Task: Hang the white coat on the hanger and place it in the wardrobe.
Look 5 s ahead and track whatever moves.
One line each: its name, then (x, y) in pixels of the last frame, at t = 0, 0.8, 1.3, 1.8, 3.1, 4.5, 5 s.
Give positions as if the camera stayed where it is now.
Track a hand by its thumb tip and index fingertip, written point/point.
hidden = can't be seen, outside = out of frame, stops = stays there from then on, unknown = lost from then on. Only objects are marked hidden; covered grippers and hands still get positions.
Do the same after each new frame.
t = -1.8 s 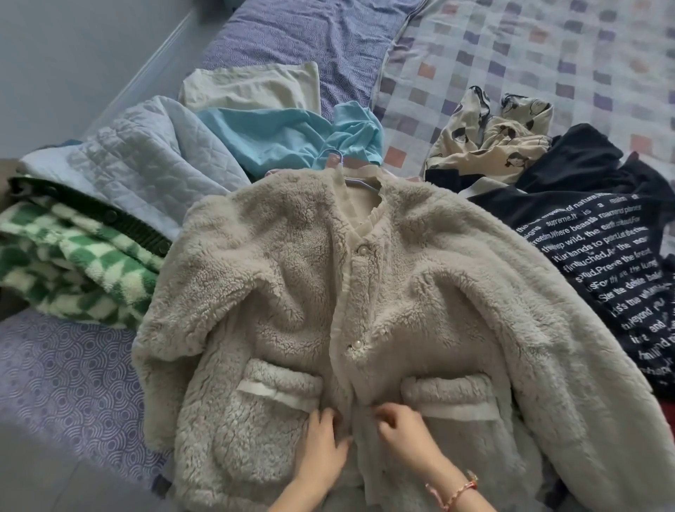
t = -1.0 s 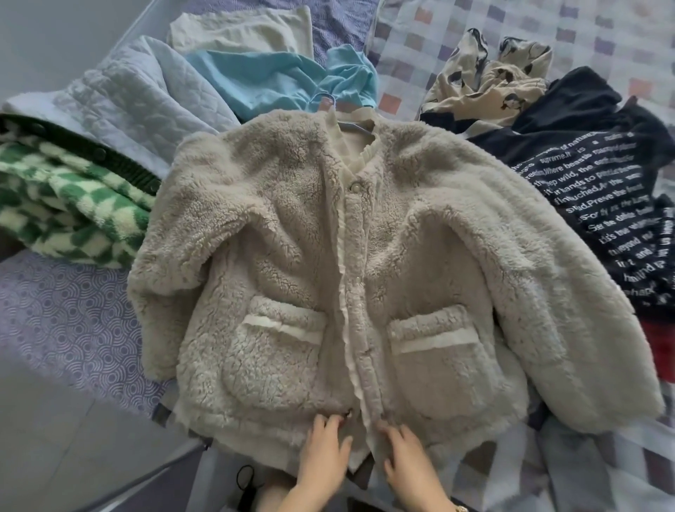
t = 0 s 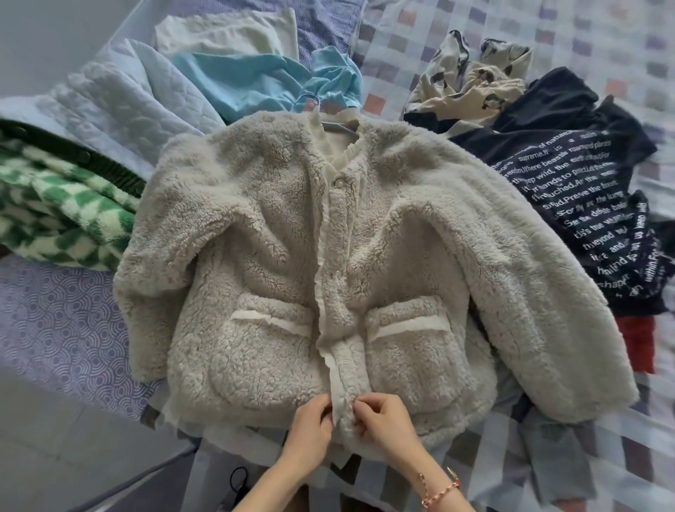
white fleece coat: (337, 280) (333, 280) (331, 280) (331, 280) (332, 288) (317, 185) (339, 176)
light blue wire hanger: (322, 118) (322, 118) (322, 118) (322, 118) (322, 118) (321, 69) outside
left hand: (331, 411)/(348, 404) (322, 395)/(331, 414) (337, 400)/(332, 416) (329, 405)/(326, 414) (306, 310)/(313, 309) (307, 84)/(292, 91) (274, 24)/(243, 32)
right hand: (360, 409)/(355, 431) (342, 405)/(347, 413) (348, 403)/(351, 410) (349, 398)/(349, 412) (394, 314)/(398, 323) (316, 82)/(334, 84) outside

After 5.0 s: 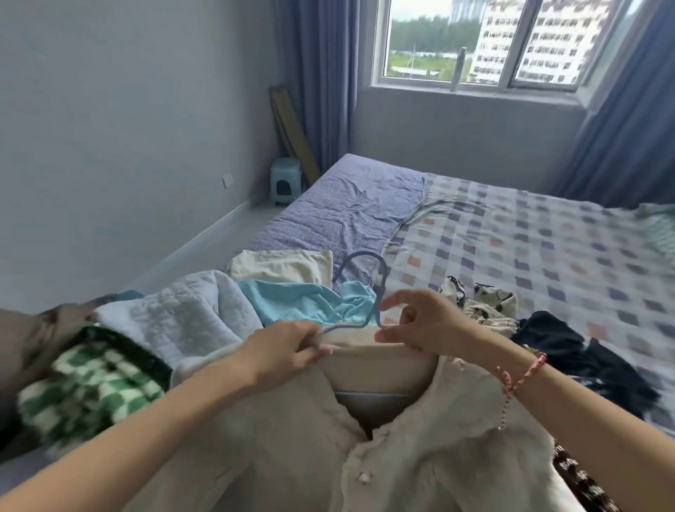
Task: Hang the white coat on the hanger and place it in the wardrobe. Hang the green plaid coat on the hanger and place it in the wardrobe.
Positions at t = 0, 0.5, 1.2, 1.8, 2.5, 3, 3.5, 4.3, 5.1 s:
white fleece coat: (364, 459) outside hidden hidden hidden hidden hidden hidden hidden
light blue wire hanger: (374, 322) (226, 371) hidden hidden hidden hidden hidden hidden hidden
left hand: (327, 344)/(307, 352) (195, 322)/(157, 362) unknown
right hand: (371, 335)/(374, 312) (202, 314)/(290, 394) unknown

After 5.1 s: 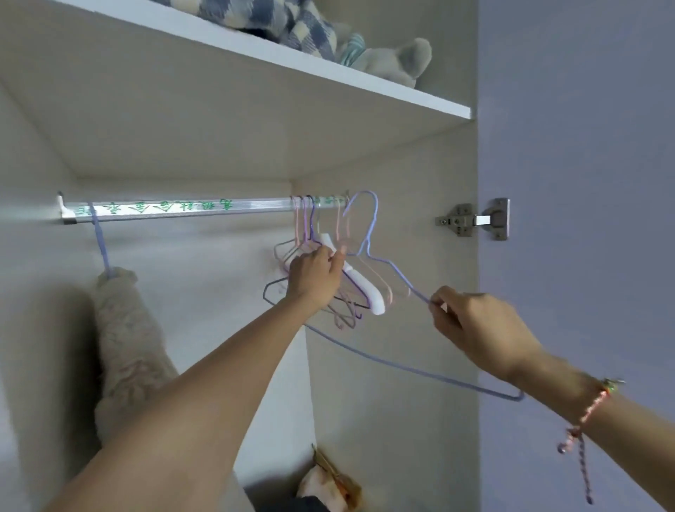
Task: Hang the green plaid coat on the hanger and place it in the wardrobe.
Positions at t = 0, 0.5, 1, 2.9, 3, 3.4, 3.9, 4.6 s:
light blue wire hanger: (380, 306) outside hidden hidden hidden hidden hidden hidden
left hand: (336, 251)/(324, 257) outside unknown

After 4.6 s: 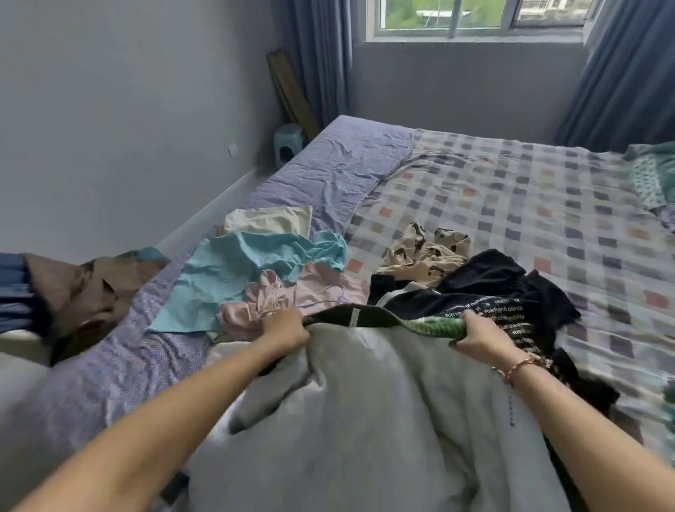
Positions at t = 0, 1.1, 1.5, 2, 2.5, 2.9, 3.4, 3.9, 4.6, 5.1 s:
green plaid coat: (369, 422) (331, 365) (348, 390) (353, 444) (339, 465) (340, 492) (327, 417) (316, 442) (339, 422) (325, 421)
light blue wire hanger: hidden (345, 289) (394, 295) (422, 347) (351, 423) (334, 421) (370, 329) (358, 332) (295, 337) (327, 277)
left hand: (302, 333)/(301, 328) (298, 331)/(293, 336) (292, 328)/(284, 339) (261, 330)/(252, 345) (299, 343)/(282, 354) (287, 413)/(306, 401) (211, 369)/(199, 342) (328, 351)/(318, 302) (272, 329)/(263, 294) (314, 294)/(299, 295)
right hand: (447, 343)/(457, 330) (332, 273)/(330, 282) (372, 258)/(377, 268) (415, 297)/(421, 316) (332, 377)/(341, 373) (305, 391)/(279, 386) (348, 281)/(345, 288) (334, 310)/(325, 311) (465, 322)/(459, 327) (345, 267)/(344, 291)

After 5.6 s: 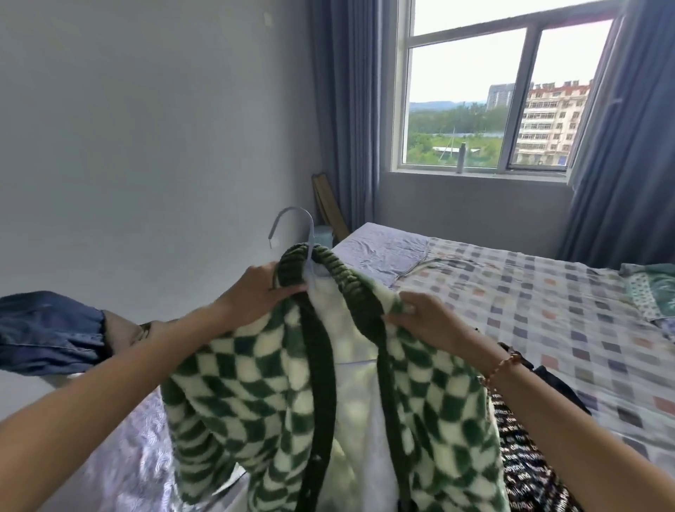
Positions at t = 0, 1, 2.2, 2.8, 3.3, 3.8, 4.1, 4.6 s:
green plaid coat: (337, 396) (363, 443) (359, 461) (358, 447) (359, 451) (361, 453) (360, 455) (363, 475)
light blue wire hanger: (313, 301) (353, 370) stops
left hand: (313, 285)/(295, 279) (355, 439)/(351, 438) (349, 463)/(350, 455) (347, 439)/(354, 444) (358, 448)/(358, 449) (363, 453)/(361, 449) (352, 445)/(353, 449) outside/(349, 500)
right hand: (382, 318)/(401, 323) (382, 428)/(377, 425) (360, 447)/(360, 446) (356, 439)/(355, 436) (360, 442)/(355, 439) (366, 450)/(365, 448) (366, 450)/(366, 449) (363, 509)/(356, 504)

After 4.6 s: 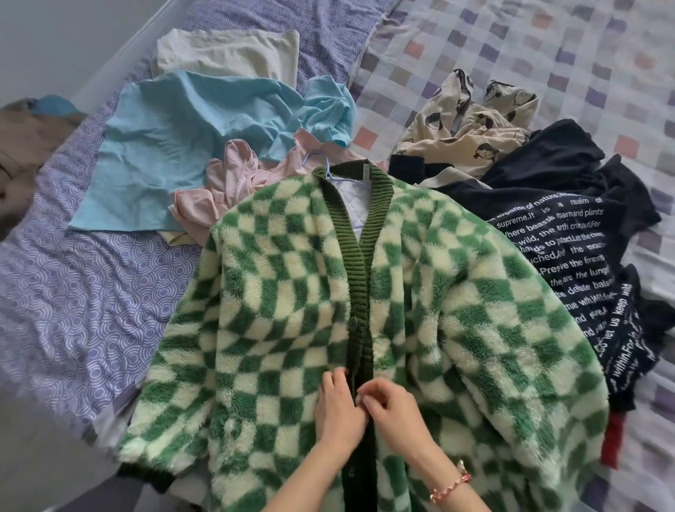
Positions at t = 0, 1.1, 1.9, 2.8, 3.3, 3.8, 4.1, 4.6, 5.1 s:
green plaid coat: (361, 343) (363, 365) (360, 359) (360, 357) (357, 363) (357, 387) (358, 389) (361, 404) (362, 398)
left hand: (353, 388)/(343, 366) (341, 405)/(353, 408) (352, 408)/(353, 412) (352, 473)/(334, 440) (328, 470)/(324, 451) (345, 484)/(329, 493) (340, 505)/(332, 508) outside outside
right hand: (365, 393)/(356, 392) (373, 410)/(376, 407) (357, 402)/(352, 407) (380, 505)/(361, 479) (381, 494)/(374, 462) (372, 486)/(375, 495) (367, 510)/(363, 504) outside (358, 505)/outside

